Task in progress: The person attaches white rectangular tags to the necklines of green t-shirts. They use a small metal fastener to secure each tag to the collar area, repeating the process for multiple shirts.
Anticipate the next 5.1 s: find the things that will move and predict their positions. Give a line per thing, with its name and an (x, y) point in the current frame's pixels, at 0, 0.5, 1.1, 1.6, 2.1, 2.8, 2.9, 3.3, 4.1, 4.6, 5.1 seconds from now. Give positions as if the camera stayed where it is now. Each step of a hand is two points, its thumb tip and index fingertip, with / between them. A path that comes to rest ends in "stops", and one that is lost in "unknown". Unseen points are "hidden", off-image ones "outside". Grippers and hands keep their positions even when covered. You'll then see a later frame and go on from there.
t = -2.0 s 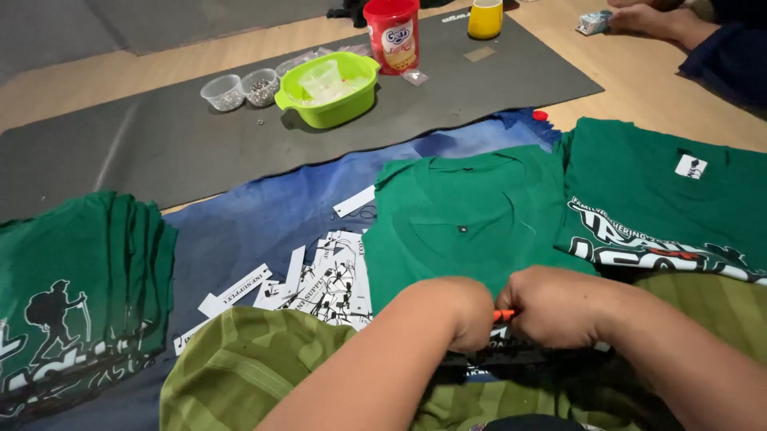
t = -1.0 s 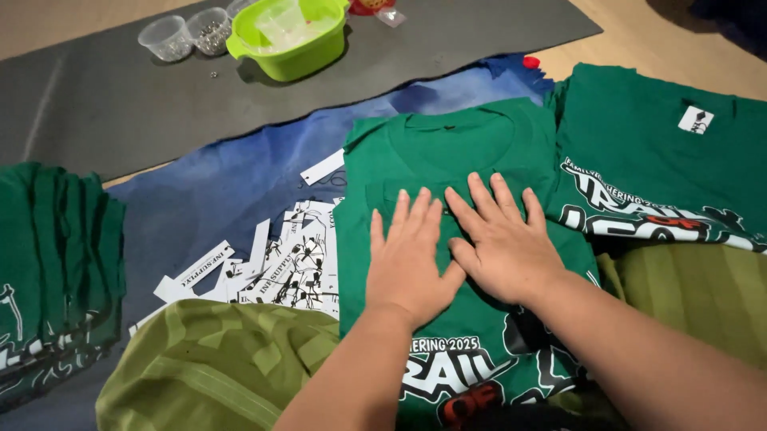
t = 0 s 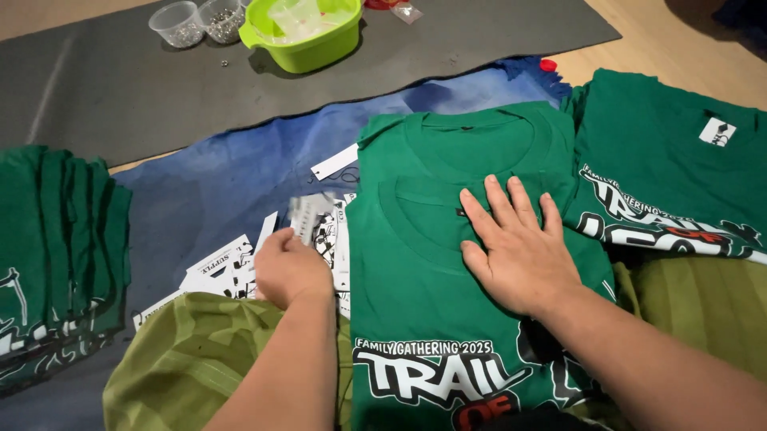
green printed t-shirt: (470, 309) (473, 310) (486, 313) stops
white rectangular hang tag: (307, 220) (325, 207) (490, 187) (456, 214) (350, 204) (355, 213) (383, 215) (515, 314) stops
black string tag fastener: hidden (330, 216) (470, 226) (475, 227) (448, 222) (518, 180) (519, 185) (520, 190) (514, 193) (503, 194) (503, 193)
left hand: (292, 242)/(295, 233) (301, 214)/(290, 213) (463, 238)/(463, 230) (466, 236)/(466, 248) (349, 211)/(359, 217) (353, 226)/(363, 230) (361, 225)/(365, 221) (448, 243)/(437, 193) (477, 227)/(478, 195) (468, 201)/(468, 189) (474, 216)/(461, 206)
right hand: (468, 243)/(468, 197) (468, 245)/(468, 199) (486, 212)/(475, 218) (480, 232)/(481, 244) (475, 235)/(474, 251) (560, 177)/(567, 191) (550, 180)/(556, 195) (552, 195)/(541, 188) (518, 218)/(513, 217) (512, 204)/(508, 198) (513, 198)/(506, 193)

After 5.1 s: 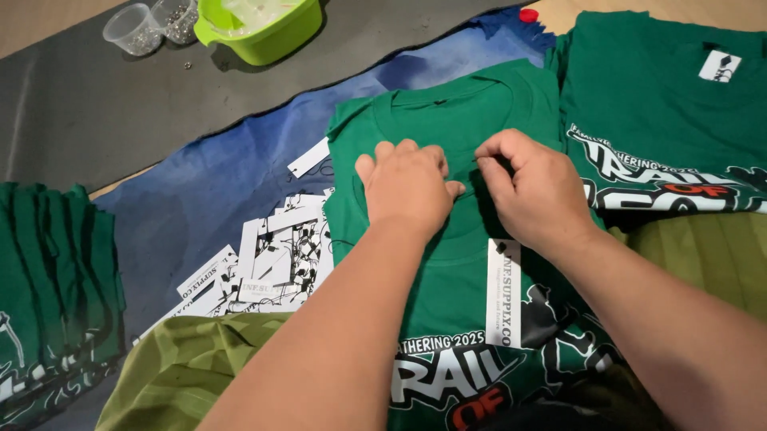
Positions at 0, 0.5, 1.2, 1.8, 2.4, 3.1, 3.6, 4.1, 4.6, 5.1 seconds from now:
black string tag fastener: (477, 160) (479, 162) (479, 161) (478, 160) (474, 161) (450, 178) (448, 179) (446, 187) stops
left hand: (452, 189)/(436, 180) (455, 177)/(440, 155) (470, 182)/(440, 164) (441, 186)/(425, 178) (429, 186)/(433, 173) (436, 196)/(428, 168) (436, 186)/(429, 163) (439, 189)/(428, 162) (434, 193)/(425, 161) (434, 196)/(425, 162)
right hand: (488, 165)/(481, 160) (490, 170)/(483, 165) (487, 168)/(481, 164) (489, 168)/(481, 163) (488, 168)/(480, 164) (463, 184)/(454, 180) (460, 183)/(453, 180) (456, 193)/(449, 191) stops

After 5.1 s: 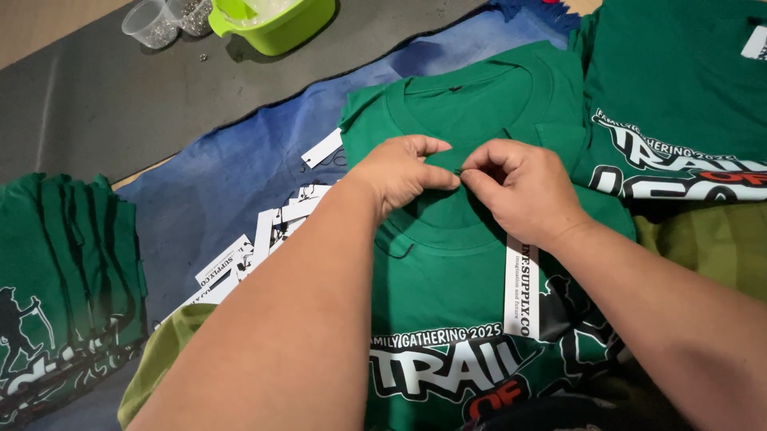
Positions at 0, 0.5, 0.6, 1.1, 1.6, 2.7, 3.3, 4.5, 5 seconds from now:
left hand: (449, 184)/(440, 148) (453, 177)/(442, 149) (455, 179)/(443, 149) (452, 181)/(440, 148) (448, 179)/(438, 148) (454, 176)/(439, 147) stops

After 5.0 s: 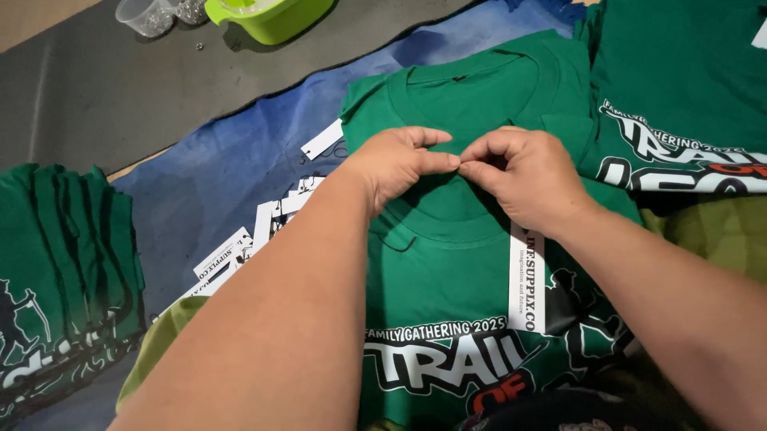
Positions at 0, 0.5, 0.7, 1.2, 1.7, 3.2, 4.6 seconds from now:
left hand: (457, 164)/(444, 137) (458, 170)/(447, 136) (457, 165)/(444, 136) (453, 169)/(444, 136) (456, 164)/(440, 133) (450, 174)/(449, 186) (445, 170)/(450, 177)

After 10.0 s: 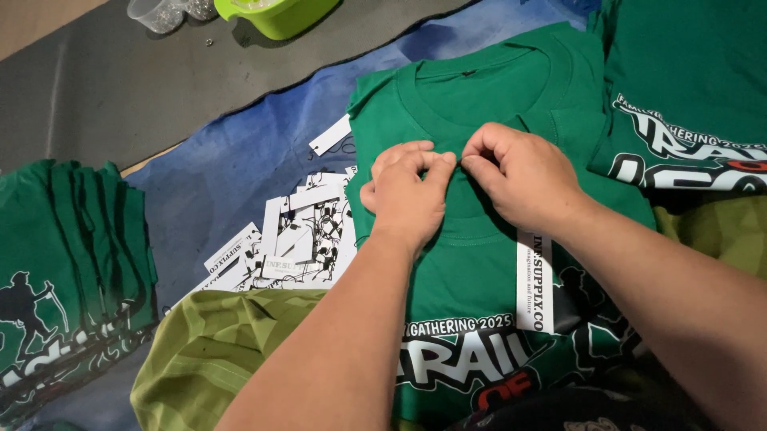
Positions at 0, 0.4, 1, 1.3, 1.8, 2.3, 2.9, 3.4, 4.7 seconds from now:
white rectangular hang tag: (535, 279) (535, 279) (535, 279) (535, 279) (524, 236) (524, 239) (509, 209) (516, 201) (498, 201)
black string tag fastener: (459, 159) (459, 160) (452, 155) (452, 156) (458, 171) (452, 178) (432, 162) (448, 173) (464, 169)
left hand: (454, 153)/(449, 167) (452, 155)/(453, 171) (425, 142)/(437, 154) (419, 143)/(435, 147) (440, 194)/(437, 206) (418, 209)/(418, 213) (389, 161)/(401, 156) (427, 174)/(438, 173) (449, 180)/(456, 181)
right hand: (476, 166)/(475, 170) (475, 167)/(474, 170) (476, 165)/(475, 167) (479, 168)/(478, 167) (497, 164)/(496, 159) (496, 182)/(510, 181) (486, 206)/(499, 180) (497, 187)/(507, 189) (474, 171)/(476, 182)

